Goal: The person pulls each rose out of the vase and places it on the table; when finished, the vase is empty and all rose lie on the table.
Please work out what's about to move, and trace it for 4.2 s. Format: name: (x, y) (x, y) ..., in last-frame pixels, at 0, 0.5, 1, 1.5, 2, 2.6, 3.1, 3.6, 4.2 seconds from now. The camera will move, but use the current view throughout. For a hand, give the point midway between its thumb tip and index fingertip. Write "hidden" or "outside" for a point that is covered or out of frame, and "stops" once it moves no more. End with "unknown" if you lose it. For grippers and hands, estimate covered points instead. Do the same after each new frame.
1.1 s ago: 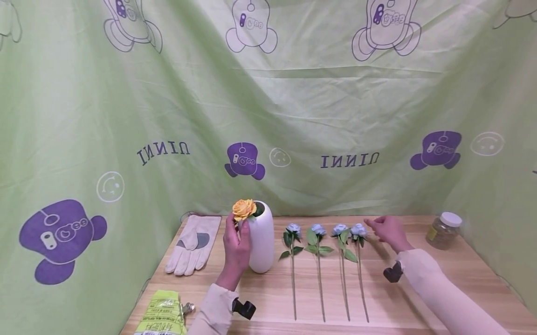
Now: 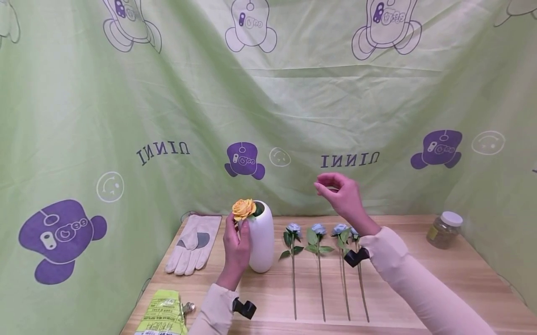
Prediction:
orange rose: (244, 209) (244, 209) (244, 209) (244, 209) (244, 210) (244, 208) (244, 205) (245, 202) (246, 198)
right hand: (317, 183) (280, 193) (256, 208) (249, 211) (242, 213) (244, 210) (245, 206) (246, 204) (248, 200)

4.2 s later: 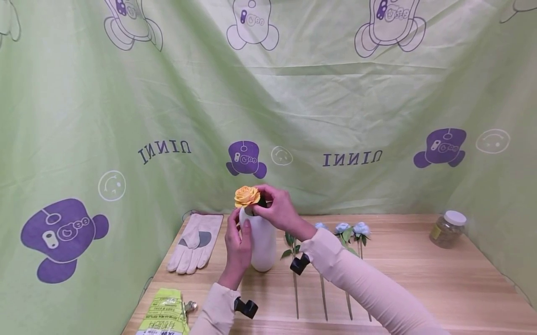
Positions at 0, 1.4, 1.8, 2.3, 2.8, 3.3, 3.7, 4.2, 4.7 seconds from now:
orange rose: (248, 197) (250, 182) (251, 176) (253, 171) (250, 166) (256, 153) (266, 143) (284, 137) (299, 126)
right hand: (249, 199) (252, 183) (253, 179) (254, 173) (251, 169) (258, 157) (266, 147) (283, 143) (296, 132)

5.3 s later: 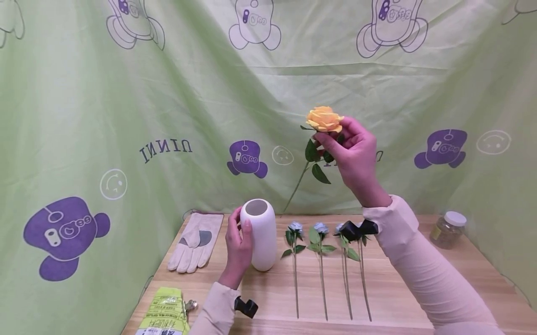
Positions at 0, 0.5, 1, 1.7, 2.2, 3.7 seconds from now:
orange rose: (324, 123) (335, 137) (354, 152) (378, 187) (390, 212) (378, 230)
right hand: (321, 130) (332, 143) (352, 159) (378, 194) (389, 221) (381, 243)

